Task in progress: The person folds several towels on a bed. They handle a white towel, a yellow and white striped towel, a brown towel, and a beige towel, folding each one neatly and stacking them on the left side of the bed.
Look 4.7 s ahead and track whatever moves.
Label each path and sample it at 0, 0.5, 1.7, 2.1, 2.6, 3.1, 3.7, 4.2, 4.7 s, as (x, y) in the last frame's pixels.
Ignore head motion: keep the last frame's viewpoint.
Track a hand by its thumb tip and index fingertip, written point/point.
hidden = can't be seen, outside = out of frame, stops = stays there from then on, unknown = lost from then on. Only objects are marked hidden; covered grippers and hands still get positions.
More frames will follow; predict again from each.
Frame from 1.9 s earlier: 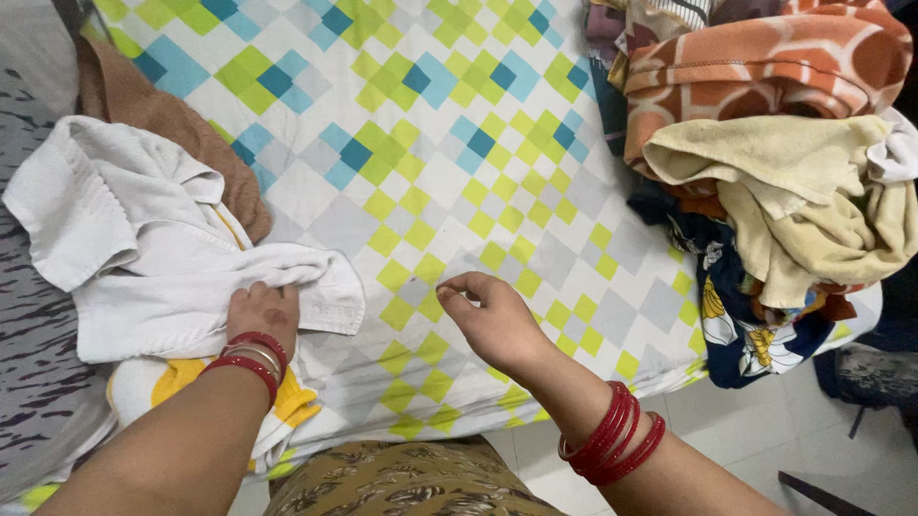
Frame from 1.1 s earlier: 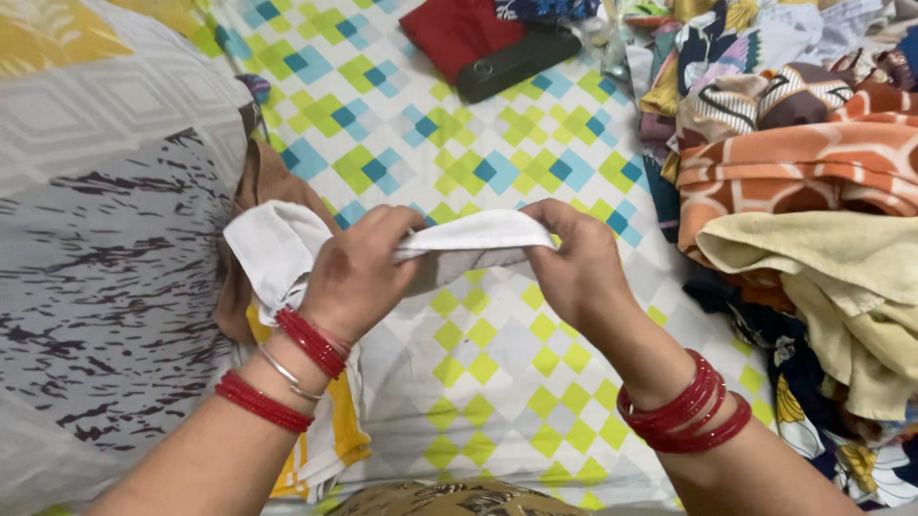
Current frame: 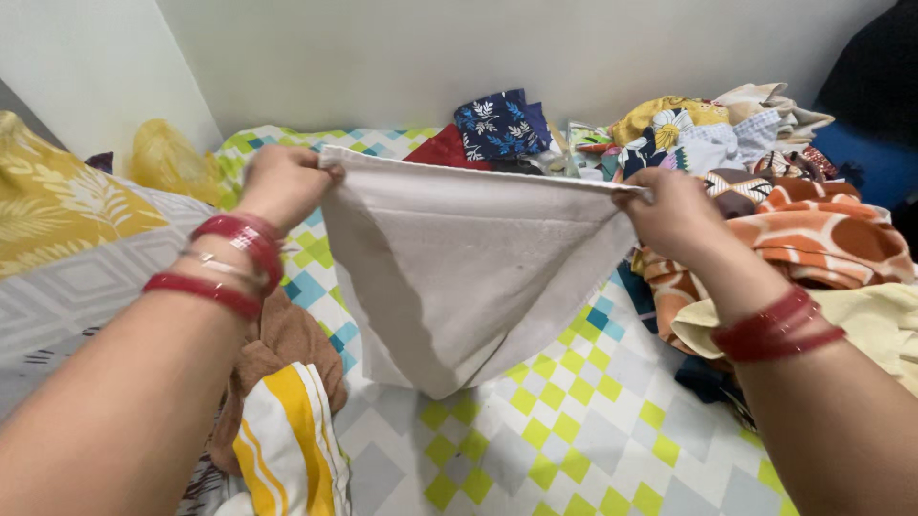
white towel: (466, 258) (491, 108) (478, 423) (468, 376) (461, 360) (461, 357) (466, 390) (473, 387) (428, 360)
right hand: (622, 200)/(626, 201) (714, 92)/(721, 79) outside (571, 376)/(576, 370) (535, 394)/(558, 379) (541, 409)/(561, 412) (567, 432)/(575, 444) (561, 412)/(577, 403) (446, 405)/(445, 381)

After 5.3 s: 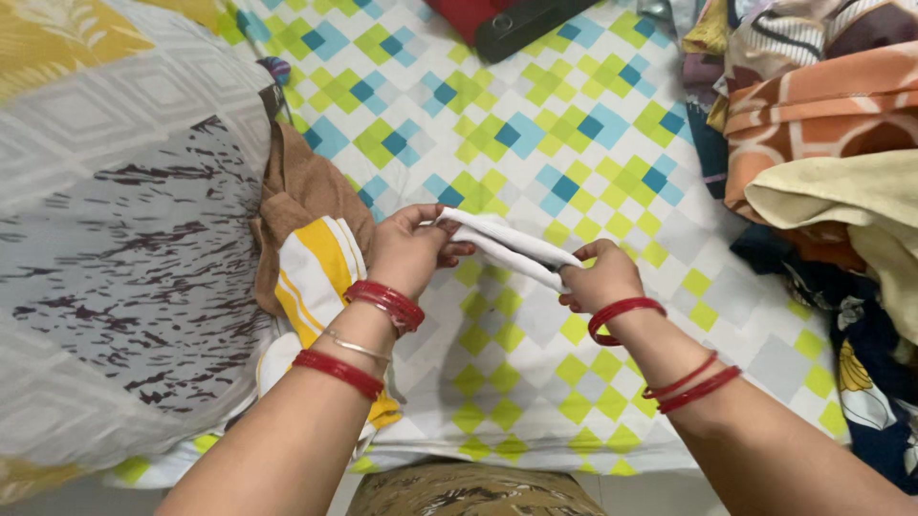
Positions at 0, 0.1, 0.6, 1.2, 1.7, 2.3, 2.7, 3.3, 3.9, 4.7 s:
white towel: (509, 248) (514, 240) (531, 72) (511, 282) (507, 266) (502, 264) (488, 242) (365, 136) stops
yellow and white striped towel: (318, 294) (318, 294) (318, 294) (318, 294) (318, 294) (318, 294) (318, 294) (337, 323) (383, 265) (628, 189)
left hand: (445, 223)/(448, 210) (438, 215)/(442, 204) (436, 54)/(443, 38) (467, 371)/(472, 361) (459, 252)/(462, 252) (475, 275)/(446, 285) (450, 240)/(444, 247) (305, 219)/(279, 196) (364, 210)/(370, 217) (559, 185)/(555, 178)
right hand: (561, 274)/(578, 257) (585, 248)/(588, 239) (652, 44)/(640, 24) (592, 341)/(574, 328) (567, 235)/(563, 237) (542, 251)/(558, 273) (499, 226)/(501, 230) (415, 151)/(422, 159) (400, 256)/(411, 235) (713, 45)/(690, 69)

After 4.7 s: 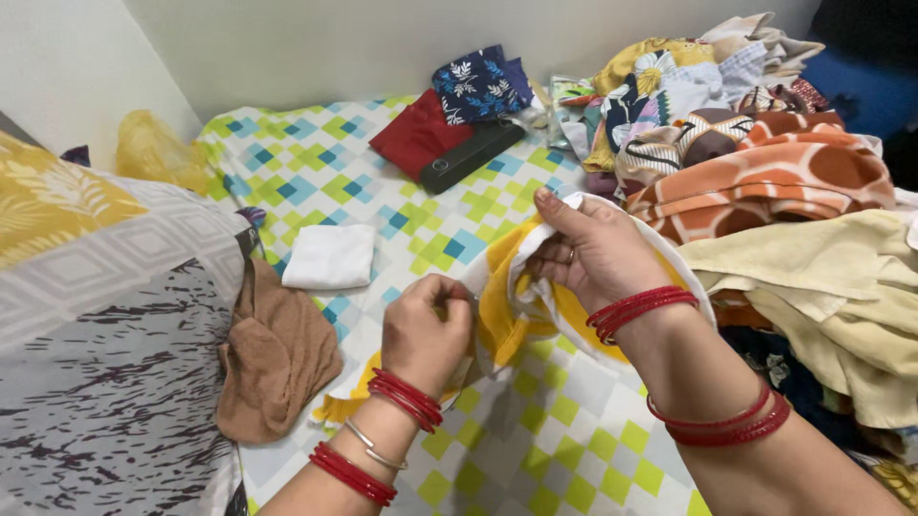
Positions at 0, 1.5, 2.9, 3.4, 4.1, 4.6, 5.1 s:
yellow and white striped towel: (509, 294) (489, 305) (500, 270) (480, 332) outside (504, 172) (526, 398)
left hand: (463, 292)/(462, 287) (426, 193)/(420, 171) (366, 281)/(355, 275) (320, 363)/(292, 338) outside (168, 323)/(179, 282) outside
right hand: (545, 195)/(538, 208) (633, 143)/(626, 159) (769, 34)/(735, 48) (642, 330)/(677, 302) outside (780, 221)/(773, 200) (795, 479)/(793, 454)

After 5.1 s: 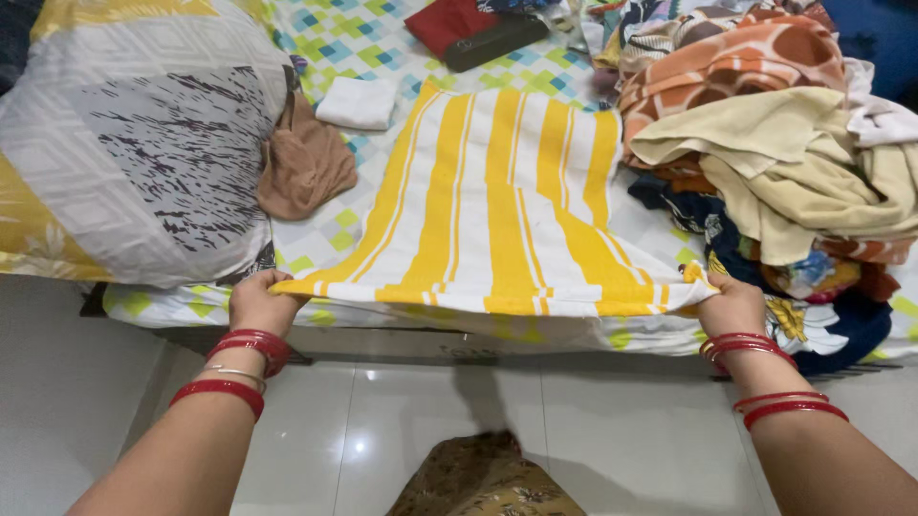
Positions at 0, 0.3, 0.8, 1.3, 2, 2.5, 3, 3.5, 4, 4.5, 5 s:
yellow and white striped towel: (495, 215) (523, 282) (550, 345) (553, 358) (555, 318) (515, 216) (504, 249) (510, 244) (533, 229) (532, 219) (566, 43)
left hand: (308, 286)/(291, 284) (325, 352)/(317, 341) (326, 434)/(319, 414) (287, 498)/(285, 474) (303, 292)/(308, 287) (358, 98)/(350, 88) (396, 313)/(373, 302) (377, 329)/(361, 336) (353, 286)/(345, 293) (345, 158)/(351, 171) (293, 53)/(309, 64)
right hand: (688, 287)/(693, 273) (728, 363)/(719, 343) (757, 441)/(742, 422) (764, 484)/(747, 468) (771, 333)/(777, 329) (707, 152)/(720, 138) (611, 317)/(643, 308) (634, 312)/(649, 321) (712, 284)/(706, 291) (747, 183)/(740, 192) (865, 52)/(854, 63)

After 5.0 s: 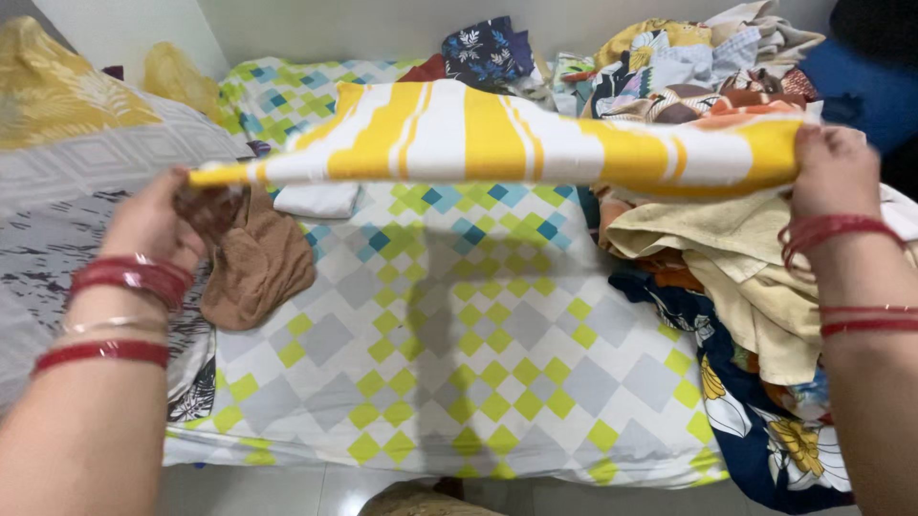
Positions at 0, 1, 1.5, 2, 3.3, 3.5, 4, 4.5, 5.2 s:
yellow and white striped towel: (480, 143) (478, 371) (439, 319) (426, 333) (425, 329) (426, 331) (433, 335) (437, 338) (440, 312)
left hand: (177, 174)/(202, 180) (299, 451)/(293, 454) (426, 361)/(423, 336) (430, 357)/(430, 347) (417, 365)/(424, 353) (420, 368)/(426, 358) (421, 363)/(424, 353) (428, 345)/(425, 337) (315, 263)/(300, 248)
right hand: (807, 134)/(798, 143) (676, 430)/(684, 436) (453, 350)/(438, 306) (449, 347)/(453, 340) (451, 349)/(458, 341) (447, 356)/(454, 345) (447, 363)/(439, 358) (463, 359)/(459, 343) (571, 310)/(566, 302)

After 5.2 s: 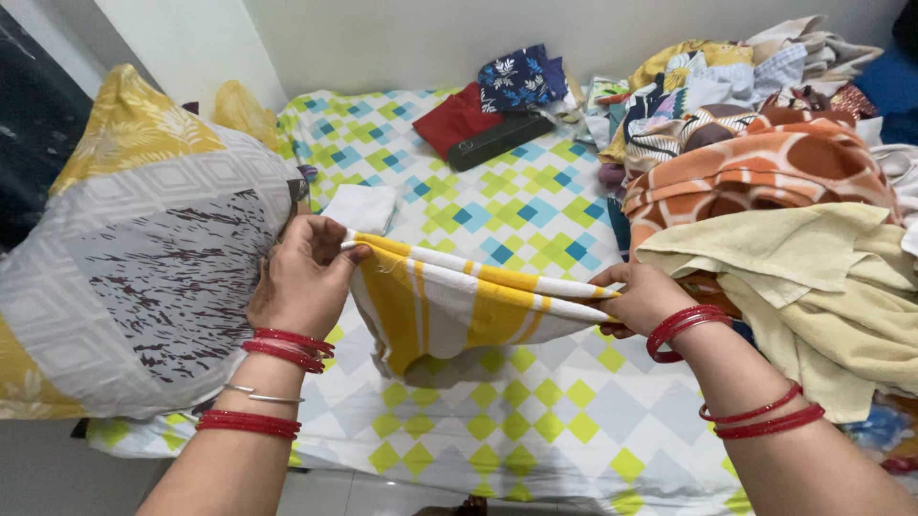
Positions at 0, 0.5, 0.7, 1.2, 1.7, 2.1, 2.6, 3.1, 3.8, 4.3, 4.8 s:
yellow and white striped towel: (466, 304) (521, 308) (540, 323) (527, 241) (508, 174) (527, 325) (521, 349) (520, 317) (513, 326) (516, 317) (521, 334)
left hand: (353, 255)/(340, 241) (358, 244)/(366, 235) (353, 244)/(363, 239) (417, 130)/(418, 125) (417, 257)/(425, 249) (443, 420)/(452, 417) (452, 399)/(452, 388) (492, 351)/(479, 318) (463, 384)/(471, 376) (463, 307)/(443, 312) (470, 332)/(444, 334)
right hand: (594, 306)/(590, 300) (680, 266)/(671, 276) (716, 270)/(708, 283) (660, 142)/(638, 123) (638, 242)/(620, 224) (648, 395)/(633, 381) (629, 380)/(622, 377) (579, 357)/(577, 325) (593, 372)/(582, 367) (582, 302)/(589, 308) (580, 343)/(598, 355)

